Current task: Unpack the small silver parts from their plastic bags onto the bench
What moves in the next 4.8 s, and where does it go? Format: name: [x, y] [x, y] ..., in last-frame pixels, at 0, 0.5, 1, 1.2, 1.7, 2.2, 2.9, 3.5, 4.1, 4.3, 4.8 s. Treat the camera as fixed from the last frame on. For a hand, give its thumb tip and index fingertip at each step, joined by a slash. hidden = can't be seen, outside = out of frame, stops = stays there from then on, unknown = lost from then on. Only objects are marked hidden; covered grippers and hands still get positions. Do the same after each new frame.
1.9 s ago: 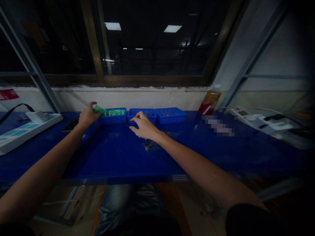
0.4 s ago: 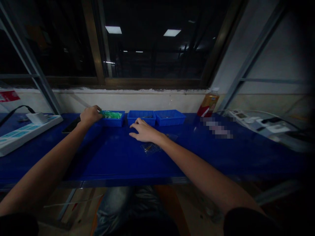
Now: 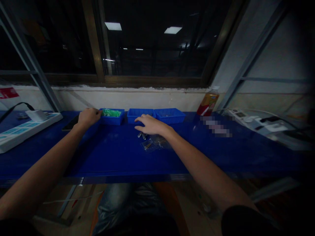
small silver metal part: [139, 135] [139, 135] [138, 136] [137, 134] [132, 122] [131, 119] [135, 116] [154, 110] [154, 111] stops
left hand: [102, 111]/[100, 114] [95, 114]/[92, 113] [91, 115]/[91, 113] [91, 105]/[93, 103] [133, 126]/[134, 123] [130, 119]/[129, 126] [134, 113]/[134, 122] [145, 138]/[145, 135] [141, 135]/[141, 134] [140, 135]/[142, 133] [139, 134]/[139, 134]
right hand: [136, 128]/[134, 122] [143, 127]/[141, 123] [141, 135]/[138, 135] [138, 133]/[139, 134] [134, 122]/[133, 123] [133, 123]/[132, 120] [137, 117]/[135, 115] [155, 105]/[156, 113] [155, 109]/[155, 111] stops

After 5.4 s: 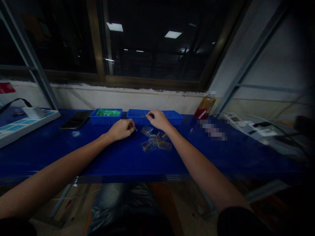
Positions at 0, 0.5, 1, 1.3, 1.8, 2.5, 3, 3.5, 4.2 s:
small silver metal part: [135, 129] [135, 126] [134, 123] [132, 120] [134, 119] [135, 118] [141, 113] [146, 116] hidden
left hand: [133, 128]/[134, 128] [134, 124]/[134, 124] [134, 121]/[133, 122] [132, 115]/[131, 119] [135, 122]/[135, 117] [135, 120]/[135, 116] [141, 126]/[140, 118] [146, 150]/[151, 141] [134, 127]/[134, 129]
right hand: [147, 115]/[147, 117] [144, 120]/[145, 117] [141, 120]/[142, 114] [134, 123]/[134, 120] [137, 116]/[138, 121] [137, 115]/[137, 120] [143, 114]/[143, 115] [150, 114]/[151, 116] [138, 129]/[136, 128]

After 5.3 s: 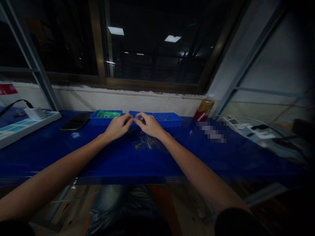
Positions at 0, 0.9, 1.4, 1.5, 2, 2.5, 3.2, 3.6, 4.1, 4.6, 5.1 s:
small silver metal part: [134, 118] [142, 116] [147, 117] [147, 118] hidden hidden hidden hidden hidden hidden hidden
pile of small clear bags of parts: [150, 143] [150, 143] [155, 141] [156, 142] [135, 143] [126, 143] stops
small clear plastic bag: hidden hidden hidden hidden hidden [139, 136] [135, 124] stops
left hand: [134, 120]/[134, 121] [140, 129]/[139, 121] [166, 149]/[165, 136] [170, 151]/[169, 137] [141, 140]/[143, 138] [136, 133]/[138, 134] [134, 120]/[133, 123] stops
right hand: [135, 120]/[136, 120] [144, 116]/[145, 118] [150, 116]/[152, 118] [151, 115]/[152, 117] [143, 119]/[143, 121] [143, 139]/[143, 138] [137, 123]/[139, 124] [136, 122]/[137, 121] [137, 122]/[139, 122] [138, 121]/[137, 120] [137, 119]/[136, 119]

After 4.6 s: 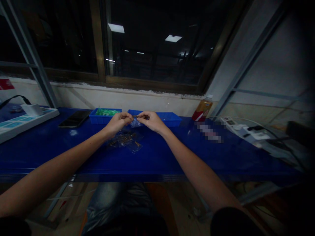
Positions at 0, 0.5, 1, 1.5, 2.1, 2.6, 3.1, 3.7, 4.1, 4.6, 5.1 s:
small clear plastic bag: [135, 122] [135, 122] [137, 121] [134, 124] [134, 123] [128, 128] [126, 129] [131, 115] [133, 116] [133, 116] [131, 120]
left hand: [133, 120]/[133, 120] [133, 120]/[132, 120] [133, 120]/[131, 121] [133, 121]/[132, 122] [132, 120]/[131, 120] [128, 125]/[128, 124] [125, 129]/[126, 125] [132, 118]/[130, 119] [132, 118]/[131, 119] [132, 121]/[130, 124] [130, 118]/[129, 119]
right hand: [137, 120]/[137, 119] [137, 118]/[136, 117] [152, 109]/[150, 115] [136, 120]/[136, 121] [134, 117]/[135, 117] [167, 102]/[166, 101] [153, 109]/[153, 112] [137, 118]/[137, 121] [133, 121]/[134, 122] [136, 118]/[136, 120] [138, 118]/[134, 117]

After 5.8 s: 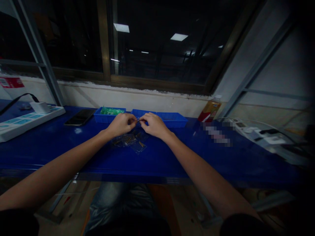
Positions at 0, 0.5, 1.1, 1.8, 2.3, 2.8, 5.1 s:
small clear plastic bag: [138, 123] [138, 123] [138, 121] [138, 115] [136, 114] [137, 114] [171, 115]
left hand: [136, 122]/[138, 123] [136, 122]/[138, 122] [135, 118]/[139, 119] [128, 114]/[131, 107] [135, 118]/[135, 119] [137, 116]/[137, 116] [138, 134]/[139, 131]
right hand: [141, 122]/[138, 123] [142, 122]/[138, 122] [139, 122]/[138, 120] [145, 116]/[145, 116] [140, 120]/[140, 119] [139, 116]/[138, 118] [170, 112]/[172, 113]

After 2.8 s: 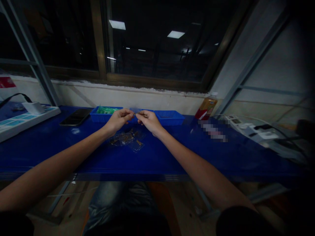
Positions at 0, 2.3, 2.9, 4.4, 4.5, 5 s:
small clear plastic bag: [134, 113] [168, 113] hidden hidden hidden hidden
small clear plastic bag: hidden [137, 133] [133, 114] [136, 113] stops
left hand: [134, 115]/[134, 115] [135, 133]/[137, 130] [133, 117]/[131, 117] [134, 118]/[133, 120] stops
right hand: [136, 115]/[135, 116] [167, 110]/[169, 111] [135, 117]/[136, 120] [139, 116]/[139, 120] stops

